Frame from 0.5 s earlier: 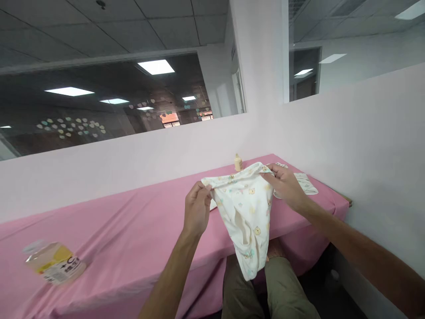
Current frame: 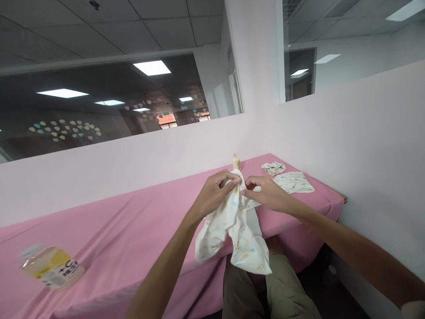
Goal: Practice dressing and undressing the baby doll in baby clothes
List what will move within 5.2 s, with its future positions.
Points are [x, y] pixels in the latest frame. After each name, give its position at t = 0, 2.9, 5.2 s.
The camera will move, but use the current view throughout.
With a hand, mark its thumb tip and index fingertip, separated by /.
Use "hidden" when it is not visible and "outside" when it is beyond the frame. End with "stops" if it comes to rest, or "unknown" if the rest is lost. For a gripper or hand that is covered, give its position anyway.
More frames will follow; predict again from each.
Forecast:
white patterned baby pants: [236, 226] hidden [267, 216]
left hand: [239, 180]/[241, 183] [242, 209]/[242, 198] [258, 199]/[263, 200]

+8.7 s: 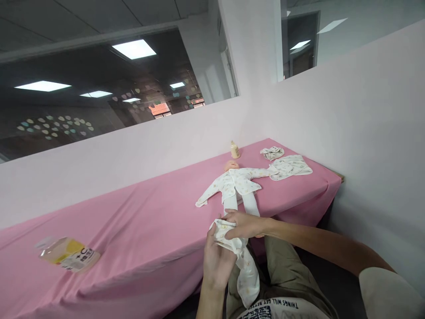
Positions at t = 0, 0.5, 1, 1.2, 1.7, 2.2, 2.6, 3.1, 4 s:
white patterned baby pants: [239, 255] [238, 248] [240, 237] [237, 225] [234, 218] [233, 215] [233, 208] [237, 222] [240, 209]
left hand: [219, 224]/[224, 215] [224, 224]/[229, 213] [228, 232]/[229, 222] [231, 237]/[231, 231] [237, 235]/[226, 224] [232, 233]/[225, 229] [234, 217]/[228, 207] [239, 195]/[237, 196] [230, 188]/[232, 183]
right hand: [226, 240]/[226, 240] [233, 224]/[239, 225] [232, 211]/[230, 210] [232, 198]/[231, 196] [226, 197]/[227, 195] [226, 192]/[229, 190] [249, 208]/[251, 203] unknown

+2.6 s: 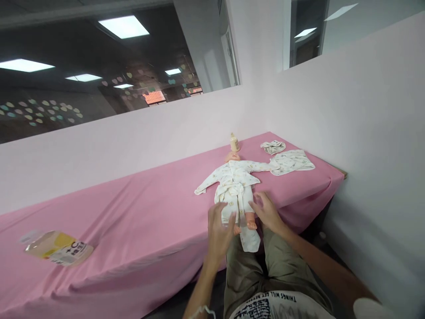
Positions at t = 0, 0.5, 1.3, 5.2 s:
white patterned baby pants: [234, 204] [237, 218] [241, 205] [257, 200]
left hand: [235, 214]/[229, 203] [239, 190]/[237, 191] [231, 182]/[232, 178] [252, 189]/[254, 193]

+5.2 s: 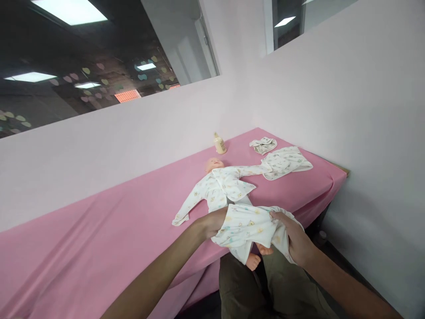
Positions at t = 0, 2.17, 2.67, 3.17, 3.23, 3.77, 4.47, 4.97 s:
white patterned baby pants: [251, 229] [265, 241] [271, 238] [275, 235] [275, 236] [273, 232] [268, 234] [258, 222]
left hand: [244, 209]/[246, 212] [267, 227]/[268, 215] [260, 217]/[263, 216] [273, 223]/[264, 226] [274, 222]/[263, 227] [284, 231]/[274, 210] [265, 214]/[265, 209] [245, 201]/[250, 198]
right hand: [268, 211]/[264, 216] [276, 219]/[271, 219] unknown

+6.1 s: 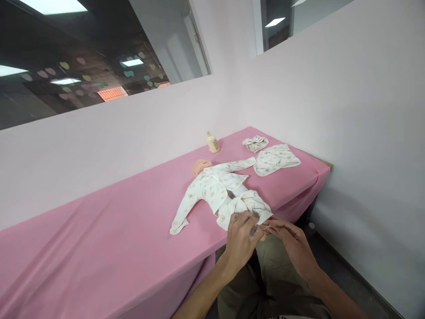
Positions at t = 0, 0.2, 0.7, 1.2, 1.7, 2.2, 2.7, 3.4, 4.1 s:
white patterned baby pants: [244, 208] [243, 208] [242, 212] [230, 223] [227, 233] stops
left hand: [257, 226]/[261, 227] [253, 225]/[257, 226] [257, 235]/[254, 223] [234, 251]/[233, 243] [202, 239]/[200, 228] [199, 220]/[204, 224] [196, 205]/[195, 198] [192, 201]/[195, 194] [204, 219]/[205, 217]
right hand: [274, 225]/[267, 224] [269, 225]/[269, 219] [262, 215]/[265, 212] [256, 228]/[253, 225] [240, 207]/[238, 208] [239, 207]/[247, 210] [233, 194]/[231, 194] [232, 182]/[234, 184] [234, 209]/[235, 209]

